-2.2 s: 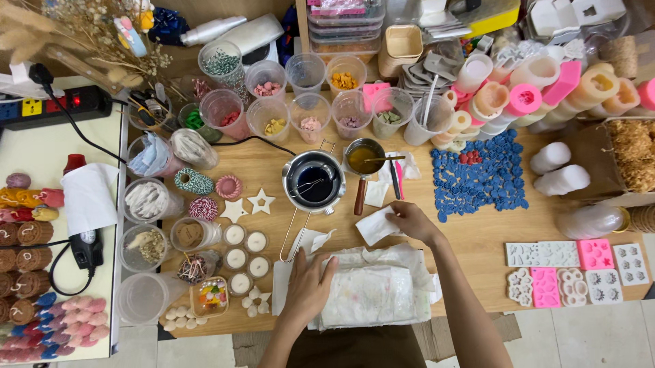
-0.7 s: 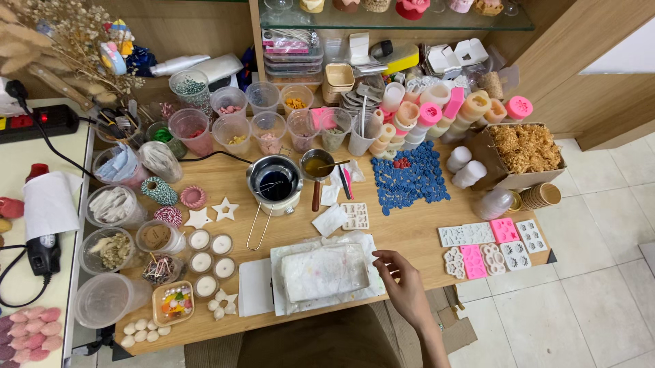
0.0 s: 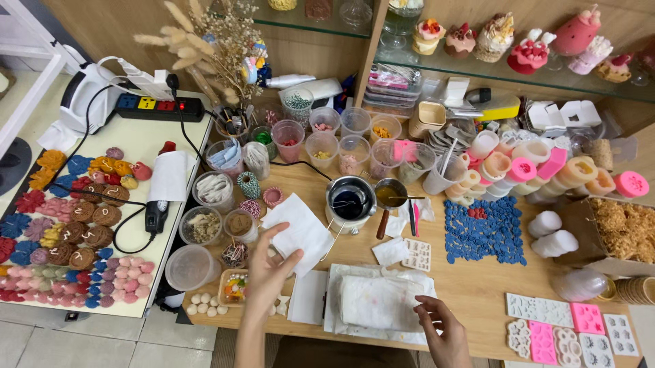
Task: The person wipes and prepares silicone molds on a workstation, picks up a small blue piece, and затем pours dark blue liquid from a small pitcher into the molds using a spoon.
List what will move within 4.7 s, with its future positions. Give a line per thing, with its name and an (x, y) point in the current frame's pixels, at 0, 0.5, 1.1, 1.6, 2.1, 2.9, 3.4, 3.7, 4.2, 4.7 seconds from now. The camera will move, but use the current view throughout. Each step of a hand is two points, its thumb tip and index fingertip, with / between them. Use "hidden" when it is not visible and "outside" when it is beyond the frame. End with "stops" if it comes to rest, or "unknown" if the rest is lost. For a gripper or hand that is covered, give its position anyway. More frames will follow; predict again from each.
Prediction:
cream silicone mold: (417, 255) (417, 255) (417, 255) (418, 255) (419, 255) (432, 275) (372, 293) stops
white paper tissue: (298, 233) (324, 230) (334, 239) (337, 248) (333, 246) (334, 244) (338, 246) (340, 246) (346, 243) (345, 242)
left hand: (302, 253)/(289, 224) (335, 245)/(314, 219) (328, 236)/(304, 221) (340, 247)/(345, 246) (337, 244)/(345, 246) (333, 232)/(348, 237) (342, 244)/(345, 241) (340, 238)/(340, 236) (346, 247)/(345, 236) (345, 238)/(336, 231)
right hand: (421, 310)/(419, 299) (348, 245)/(360, 237) (348, 237)/(359, 231) (403, 243)/(407, 237) (420, 271)/(421, 237) (438, 302)/(446, 252) (355, 248)/(373, 236) (350, 239)/(356, 240) (349, 239)/(358, 241) (350, 237)/(356, 232)

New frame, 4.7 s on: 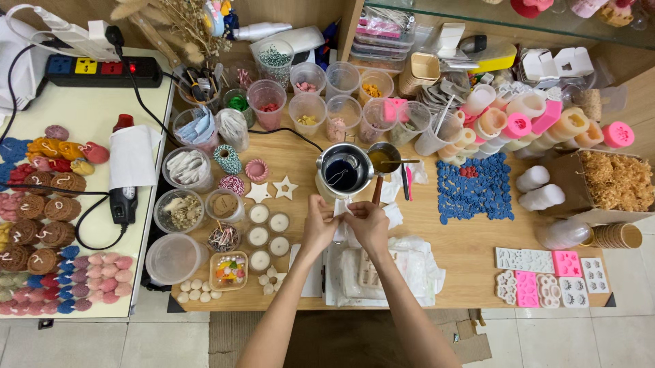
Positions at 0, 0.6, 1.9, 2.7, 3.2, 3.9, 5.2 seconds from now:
left hand: (340, 215)/(329, 208) (340, 213)/(338, 208) (332, 220)/(325, 208) (335, 222)/(333, 214) (330, 228)/(328, 222) (340, 223)/(336, 221) (343, 222)/(337, 222)
right hand: (345, 214)/(352, 207) (349, 225)/(355, 209) (344, 229)/(350, 218) (346, 217)/(349, 219) (344, 216)/(345, 216) (349, 210)/(345, 214) (349, 215)/(347, 216)

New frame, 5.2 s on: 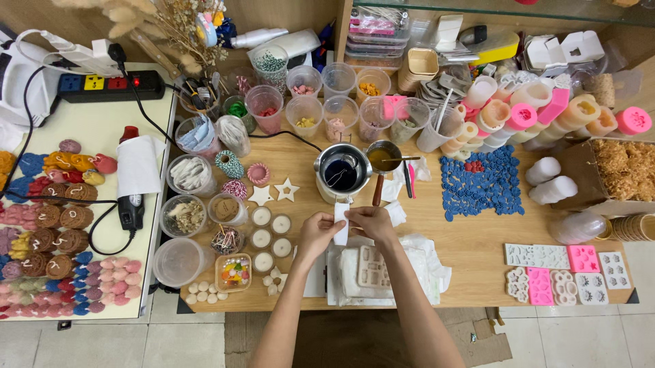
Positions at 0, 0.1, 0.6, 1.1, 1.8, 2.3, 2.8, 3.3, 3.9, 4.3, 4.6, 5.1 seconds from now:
white paper tissue: (341, 224) (341, 224) (342, 223) (339, 225) (334, 215) (332, 218) (330, 214) stops
small white tissue square: (391, 189) (391, 189) (391, 189) (391, 189) (391, 189) (391, 189) (391, 189) (394, 186) (413, 202) (402, 200) (393, 178) (318, 162)
left hand: (343, 221)/(337, 221) (341, 220)/(337, 221) (337, 219)/(336, 219) (342, 206)/(352, 214) (346, 208)/(341, 224) (347, 215)/(340, 227) (345, 212)/(338, 224) stops
right hand: (349, 213)/(348, 214) (348, 213)/(348, 215) (346, 214)/(348, 215) (344, 216)/(348, 213) (400, 175)/(406, 175) (395, 226)/(396, 214) (409, 222)/(415, 210) (395, 198)/(396, 191) (421, 209)/(415, 202) (411, 208)/(418, 187) (409, 179)/(407, 173) (337, 184)/(331, 176)

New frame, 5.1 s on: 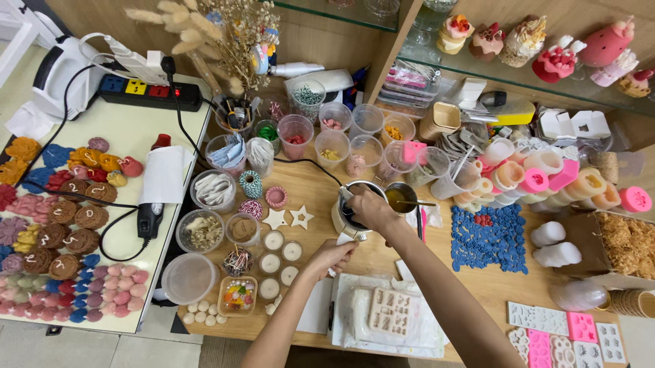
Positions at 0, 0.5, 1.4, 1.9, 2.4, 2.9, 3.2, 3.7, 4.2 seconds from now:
small white tissue square: (347, 194) (391, 185) (400, 186) (389, 170) (368, 178) (370, 179) (370, 182) (373, 181) (378, 201)
right hand: (356, 217)/(351, 208) (377, 193)/(384, 189) (399, 198)/(402, 170) (399, 173)/(396, 164) (373, 190)/(372, 178) (373, 189)/(373, 178) (375, 189)/(377, 182) (379, 195)/(376, 176) (386, 196)/(374, 195)

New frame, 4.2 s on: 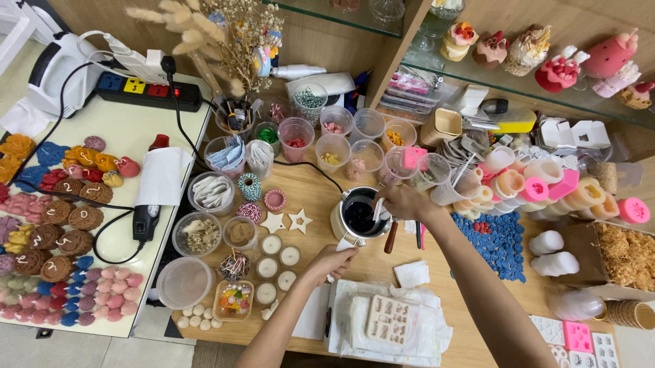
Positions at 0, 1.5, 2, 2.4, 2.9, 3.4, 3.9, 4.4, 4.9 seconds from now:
steel melting pot with wire handle: (363, 213) (365, 212) (371, 217) (397, 250) (413, 305) (414, 311) (401, 305) (387, 301) (382, 299)
small metal spoon: (372, 221) (368, 208) (380, 206) (417, 250) (432, 308) (432, 311) (422, 302) (412, 297) (406, 299)
white paper tissue: (344, 246) (345, 248) (344, 254) (364, 300) (385, 359) (386, 366) (374, 359) (363, 354) (358, 350)
small white tissue square: (381, 210) (376, 208) (395, 208) (439, 259) (452, 319) (454, 321) (445, 309) (434, 303) (430, 305)
left hand: (357, 250)/(349, 261) (359, 251)/(349, 262) (353, 248)/(348, 269) (364, 283)/(363, 317) (384, 344)/outside (386, 352)/outside (375, 346)/outside (363, 344)/outside (360, 342)/outside
right hand: (388, 203)/(375, 202) (375, 213)/(369, 207) (391, 209)/(389, 198) (433, 257)/(434, 245) (446, 313)/(449, 304) (451, 313)/(453, 308) (442, 303)/(445, 299) (429, 299)/(431, 293) (426, 300)/(427, 294)

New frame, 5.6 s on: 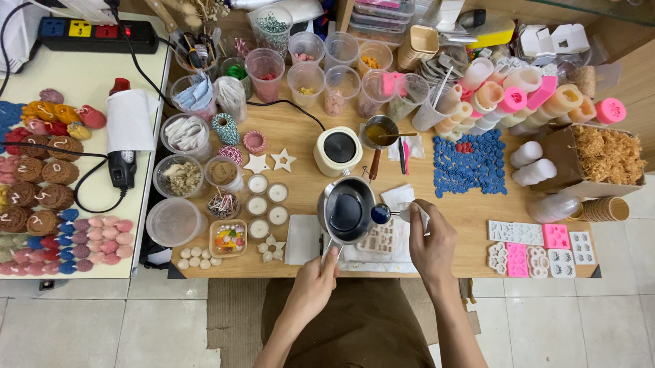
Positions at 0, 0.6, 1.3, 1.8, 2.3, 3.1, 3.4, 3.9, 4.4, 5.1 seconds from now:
steel melting pot with wire handle: (347, 210) (331, 208) (329, 209) (330, 210) stops
small white tissue square: (416, 216) (407, 220) (405, 223) (403, 225) (416, 222) (420, 223) (416, 227) (410, 229) (405, 230) (401, 233)
left hand: (335, 249)/(333, 280) (321, 248)/(322, 280) stops
right hand: (413, 207)/(415, 203) (405, 216)/(405, 210) (402, 221)/(403, 214) (399, 222)/(401, 216) (417, 215)/(419, 210) (420, 220)/(421, 215) (415, 224)/(418, 217) (409, 228)/(411, 220) (407, 232)/(410, 225) (407, 240)/(407, 230)

